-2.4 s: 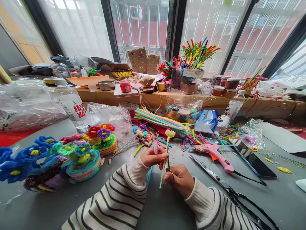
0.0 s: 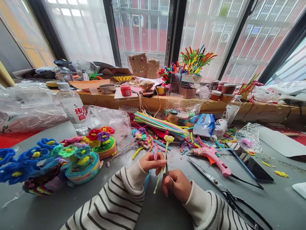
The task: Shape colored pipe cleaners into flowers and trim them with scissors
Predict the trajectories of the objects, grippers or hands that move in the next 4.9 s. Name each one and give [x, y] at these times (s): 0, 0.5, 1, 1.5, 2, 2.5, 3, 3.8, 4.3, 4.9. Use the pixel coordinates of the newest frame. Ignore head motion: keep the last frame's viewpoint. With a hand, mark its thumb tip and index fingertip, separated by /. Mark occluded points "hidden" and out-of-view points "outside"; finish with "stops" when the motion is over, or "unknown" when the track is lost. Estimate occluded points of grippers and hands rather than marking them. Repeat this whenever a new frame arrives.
small metal scissors: [167, 170] [167, 167] [168, 168] [167, 167] [167, 167] [168, 167] [172, 163] [169, 164] stops
left hand: [167, 162]/[161, 166] [166, 159]/[161, 164] [169, 162]/[164, 167] [167, 160]/[163, 166] [167, 159]/[162, 165] [168, 159]/[163, 166] [165, 158]/[164, 165] [166, 161]/[166, 169] [166, 159]/[164, 161] [165, 157]/[163, 159]
right hand: [165, 178]/[167, 198] [165, 174]/[168, 195] [165, 175]/[167, 193] [167, 173]/[163, 193] [161, 173]/[170, 193] [161, 174]/[170, 193] [172, 170]/[159, 184] [165, 172]/[165, 192] [167, 173]/[163, 195] [169, 174]/[163, 189]

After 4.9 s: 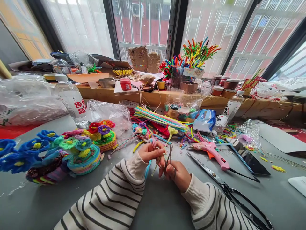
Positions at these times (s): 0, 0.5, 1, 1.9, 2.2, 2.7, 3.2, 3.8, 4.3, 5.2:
left hand: [165, 150]/[164, 152] [167, 154]/[165, 156] [167, 154]/[165, 158] [167, 154]/[165, 158] stops
right hand: [169, 166]/[163, 180] [168, 167]/[163, 181] [168, 164]/[167, 185] [165, 166]/[169, 187] [172, 167]/[162, 182] [166, 164]/[167, 185] [170, 165]/[163, 181] [168, 164]/[167, 183] [168, 164]/[165, 178] [169, 164]/[163, 175]

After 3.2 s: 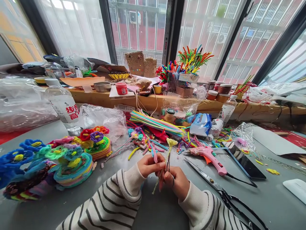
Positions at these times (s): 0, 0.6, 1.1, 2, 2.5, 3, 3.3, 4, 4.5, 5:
right hand: [166, 174]/[160, 191] [165, 173]/[164, 194] [165, 173]/[162, 188] [166, 173]/[159, 185] [164, 169]/[162, 188] [167, 172]/[160, 186] [163, 172]/[162, 189] [166, 175]/[163, 194] [162, 173]/[165, 195] [168, 177]/[159, 200]

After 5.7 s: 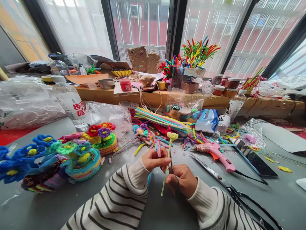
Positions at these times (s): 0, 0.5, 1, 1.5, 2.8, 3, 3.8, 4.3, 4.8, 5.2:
yellow pipe cleaner flower: [171, 141] [172, 144] [172, 141] [173, 144] [174, 143] [176, 145] [172, 140] [173, 141] [173, 143] [176, 141]
left hand: [172, 161]/[166, 162] [174, 165]/[167, 167] [172, 160]/[166, 161] [174, 165]/[167, 165] [173, 163]/[167, 165] [175, 166]/[168, 167] [173, 160]/[167, 164] [173, 160]/[174, 169] [174, 161]/[171, 171] [174, 160]/[170, 165]
right hand: [168, 178]/[173, 195] [173, 180]/[170, 195] [168, 174]/[171, 195] [170, 178]/[169, 191] [173, 175]/[165, 192] [173, 179]/[167, 192] [169, 171]/[171, 194] [172, 174]/[165, 188] [168, 177]/[169, 191] [174, 172]/[167, 190]

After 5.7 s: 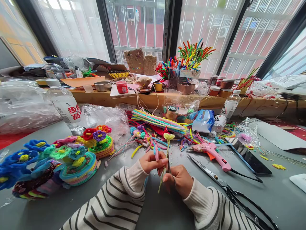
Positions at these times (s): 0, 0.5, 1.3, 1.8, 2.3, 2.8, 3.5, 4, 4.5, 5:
left hand: [169, 160]/[165, 167] [168, 161]/[164, 167] [170, 162]/[166, 168] [171, 164]/[166, 170] [171, 165]/[165, 171] [170, 163]/[164, 166] [172, 168]/[164, 169] [171, 167]/[164, 168] [169, 163]/[164, 168] [171, 164]/[166, 170]
right hand: [164, 175]/[169, 194] [168, 174]/[162, 195] [171, 173]/[166, 195] [166, 176]/[166, 189] [170, 176]/[166, 192] [168, 172]/[166, 196] [166, 174]/[165, 191] [168, 174]/[165, 196] [166, 171]/[166, 192] [168, 174]/[165, 190]

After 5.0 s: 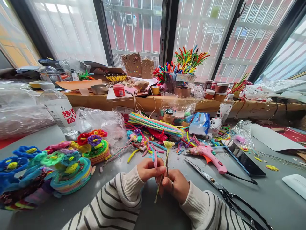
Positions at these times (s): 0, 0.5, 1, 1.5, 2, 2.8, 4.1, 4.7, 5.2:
yellow pipe cleaner flower: [168, 148] [167, 146] [166, 147] [171, 148] [167, 148] [168, 147] [160, 137] [146, 139] [146, 138]
small metal scissors: [167, 169] [167, 169] [167, 170] [167, 170] [166, 170] [167, 170] [174, 166] [170, 167] [162, 182]
pink and blue pipe cleaners: [155, 159] [154, 157] [155, 159] [154, 159] [155, 158] [154, 159] [146, 151] [143, 152] [142, 151]
left hand: [167, 169]/[163, 175] [166, 166]/[161, 173] [168, 169]/[162, 174] [168, 168]/[162, 174] [168, 168]/[162, 174] [168, 168]/[162, 174] [163, 157]/[161, 159] [154, 146]/[154, 147] [152, 148]/[153, 148]
right hand: [164, 179]/[162, 196] [163, 179]/[163, 202] [163, 181]/[162, 195] [166, 179]/[161, 201] [164, 180]/[163, 199] [163, 180]/[164, 197] [157, 175]/[158, 180] [165, 175]/[155, 193] [163, 196]/[155, 215]

